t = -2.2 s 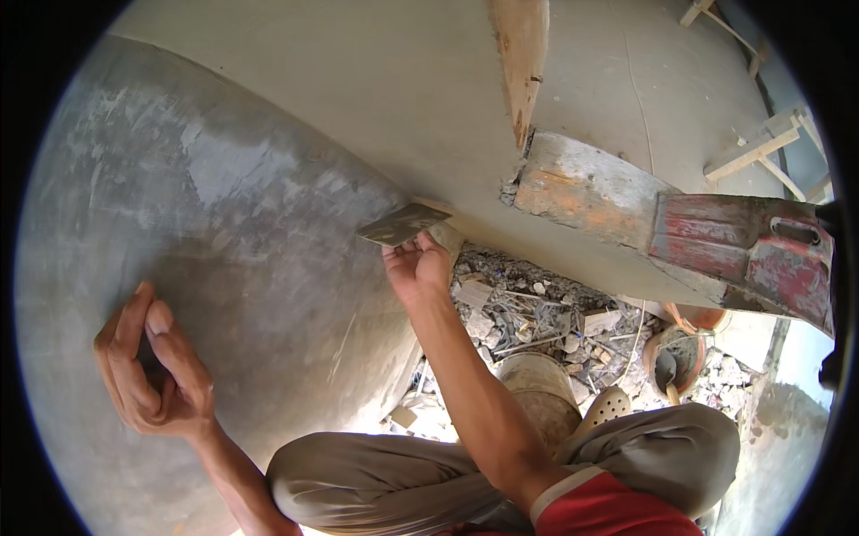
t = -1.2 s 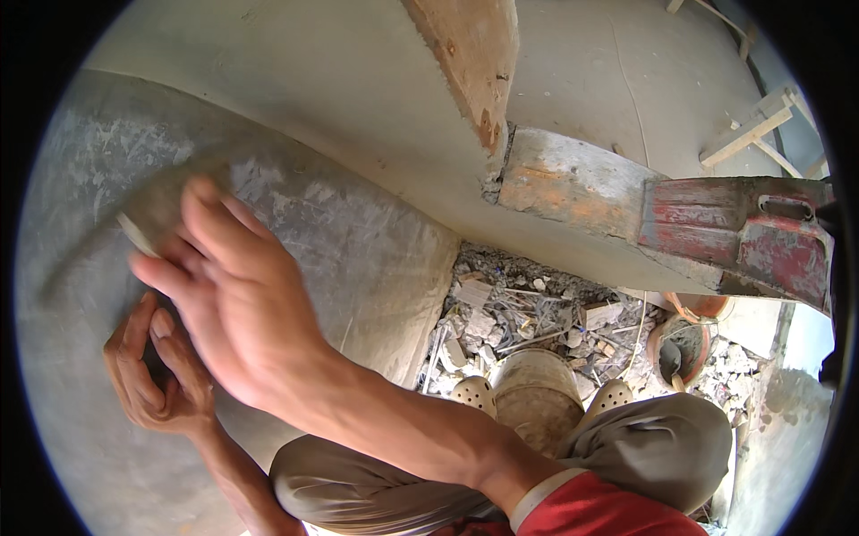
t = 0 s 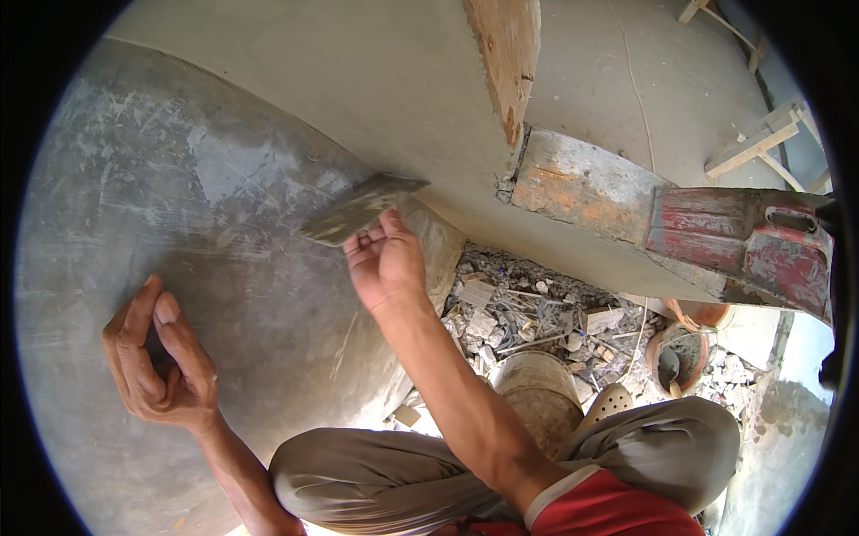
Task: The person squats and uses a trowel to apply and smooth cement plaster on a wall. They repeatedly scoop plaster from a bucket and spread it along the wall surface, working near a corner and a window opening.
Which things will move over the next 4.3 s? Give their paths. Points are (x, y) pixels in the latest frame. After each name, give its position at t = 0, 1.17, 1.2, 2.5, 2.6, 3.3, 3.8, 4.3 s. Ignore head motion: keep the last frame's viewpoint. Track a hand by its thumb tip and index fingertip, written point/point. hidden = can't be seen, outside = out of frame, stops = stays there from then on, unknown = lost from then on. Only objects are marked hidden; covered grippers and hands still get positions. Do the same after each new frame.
rectangular plastering trowel: (360, 209) (381, 183) (374, 176) (373, 200) (350, 195) (385, 235) (388, 201) (319, 128)
right hand: (387, 205)/(381, 197) (401, 192)/(388, 188) (398, 185)/(384, 183) (395, 199)/(390, 197) (381, 190)/(372, 189) (405, 235)/(396, 217) (411, 208)/(398, 201) (354, 141)/(334, 151)

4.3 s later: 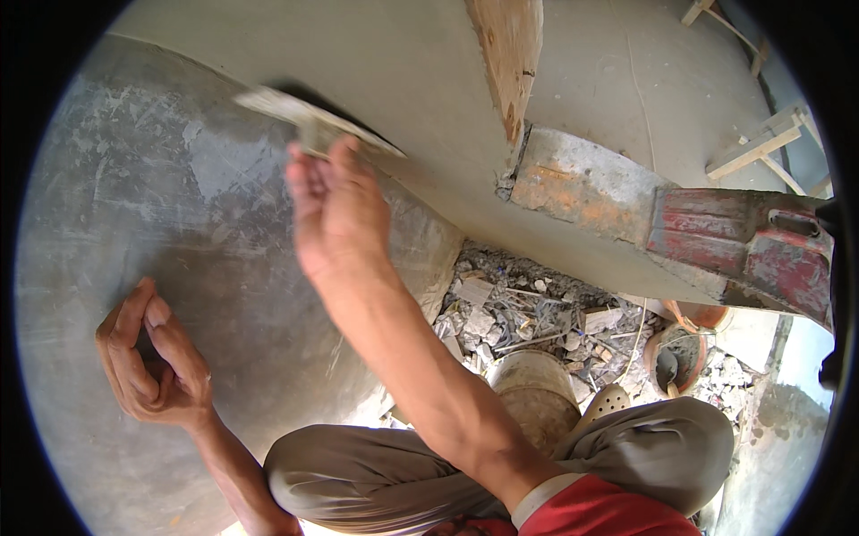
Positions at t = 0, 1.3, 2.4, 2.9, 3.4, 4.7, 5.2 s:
rectangular plastering trowel: (317, 123) (381, 200) (400, 237) (402, 213) (262, 201) (267, 204) (396, 258)
right hand: (352, 136)/(332, 147) (400, 202)/(394, 199) (414, 237)/(415, 215) (419, 218)/(413, 210) (315, 187)/(314, 166) (301, 179)/(318, 156) (411, 257)/(410, 235)

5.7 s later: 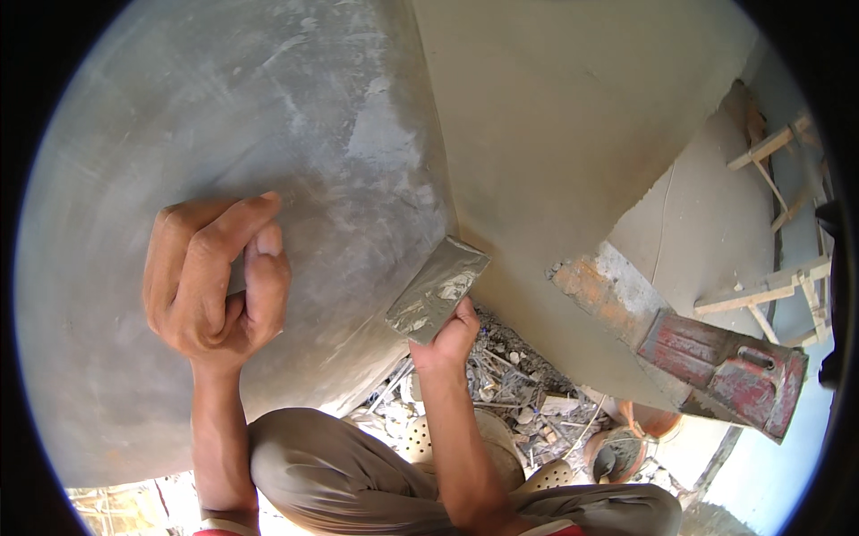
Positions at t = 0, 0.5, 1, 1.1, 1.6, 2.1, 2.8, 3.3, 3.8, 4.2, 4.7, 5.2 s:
rectangular plastering trowel: (436, 289) (475, 297) (509, 249) (510, 231) (512, 180) (512, 256) (520, 158) (508, 262) (503, 159) (510, 127) (512, 258) (514, 106)
left hand: (251, 230)/(266, 205) (260, 235)/(260, 202) outside outside/(657, 525) outside/(650, 530) outside/(621, 518) outside/(600, 531) (594, 533)/(598, 512) outside/(593, 515) outside/(597, 529) (586, 527)/(585, 509) (576, 522)/(579, 501)
right hand: (459, 290)/(444, 269) (496, 304)/(485, 261) (499, 261)/(491, 217) (503, 245)/(485, 205) (499, 188)/(480, 163) (491, 263)/(486, 243) (520, 178)/(501, 138) (495, 269)/(490, 250) (500, 180)/(476, 143) (509, 140)/(477, 105) (491, 267)/(482, 242) (512, 131)/(479, 95)

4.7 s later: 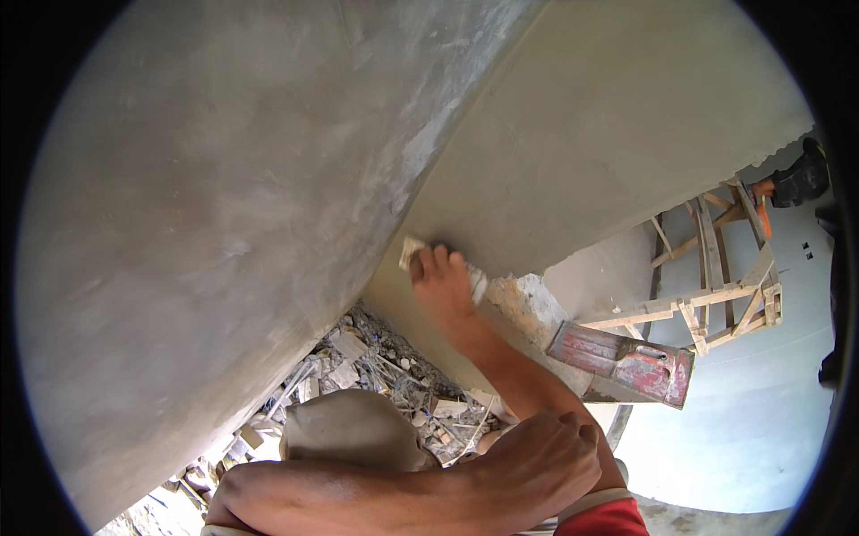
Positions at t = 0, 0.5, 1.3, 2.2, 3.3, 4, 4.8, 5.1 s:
rectangular plastering trowel: (443, 269) (535, 161) (441, 279) (503, 184) (517, 305) (568, 292) (608, 232) (615, 174)
left hand: (567, 472)/(558, 462) (559, 470)/(553, 457) (553, 474)/(547, 457) (551, 466)/(544, 454) (524, 515)/(529, 496) (545, 514)/(542, 499) (539, 511)/(538, 486) (483, 501)/(561, 504)
right hand: (423, 275)/(417, 252) (525, 178)/(513, 144) (418, 284)/(413, 256) (491, 193)/(485, 160) (523, 314)/(502, 292) (537, 336)/(530, 311) (616, 267)/(609, 218) (615, 197)/(615, 156)

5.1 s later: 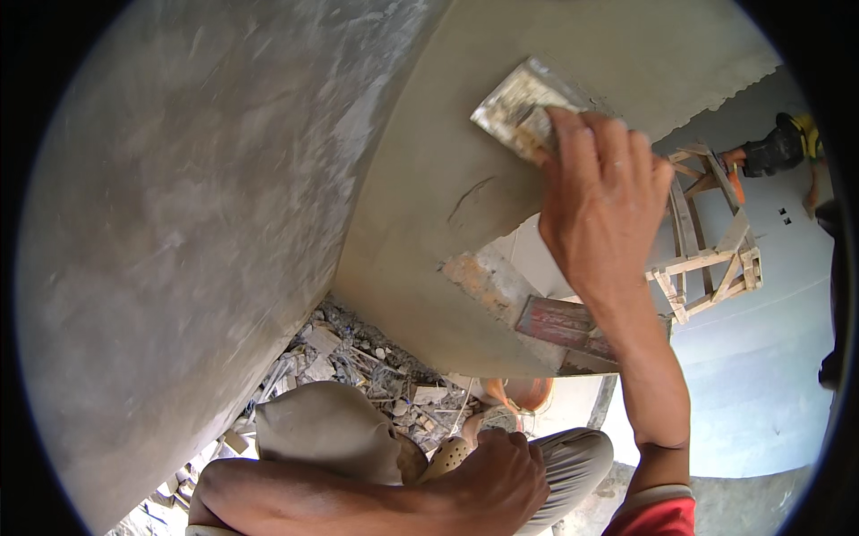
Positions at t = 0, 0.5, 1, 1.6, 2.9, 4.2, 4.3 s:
rectangular plastering trowel: (558, 133) (426, 271) (544, 164) (487, 278) (422, 290) (574, 94) (564, 80)
left hand: (448, 484)/(533, 484) (507, 499)/(519, 467) (507, 493)/(506, 470) (503, 482)/(504, 459) (500, 492)/(506, 465) (503, 475)/(520, 448) (506, 477)/(529, 450)
right hand: (562, 156)/(557, 114) (413, 286)/(406, 264) (551, 201)/(543, 146) (466, 295)/(460, 270) (412, 296)/(409, 272) (544, 150)/(526, 116) (530, 135)/(512, 106)

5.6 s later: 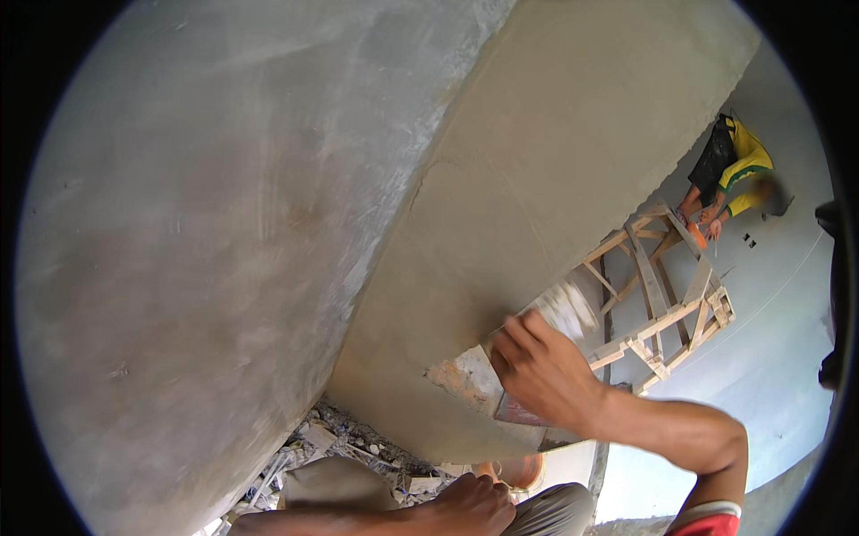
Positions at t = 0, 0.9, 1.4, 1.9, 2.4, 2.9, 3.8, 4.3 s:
rectangular plastering trowel: (548, 327) (481, 214) (436, 274) (438, 294) (514, 165) (436, 286) (503, 177) (402, 336)
left hand: (492, 528)/(522, 502) outside/(517, 505) outside/(499, 511) outside/(515, 503) (494, 535)/(527, 500) outside/(503, 507) outside/(506, 508) outside/(493, 521)
right hand: (512, 361)/(512, 345) (474, 213)/(465, 195) (424, 293)/(418, 267) (427, 316)/(418, 288) (507, 166)/(498, 140) (418, 304)/(413, 279) (497, 187)/(488, 162) (384, 348)/(382, 337)

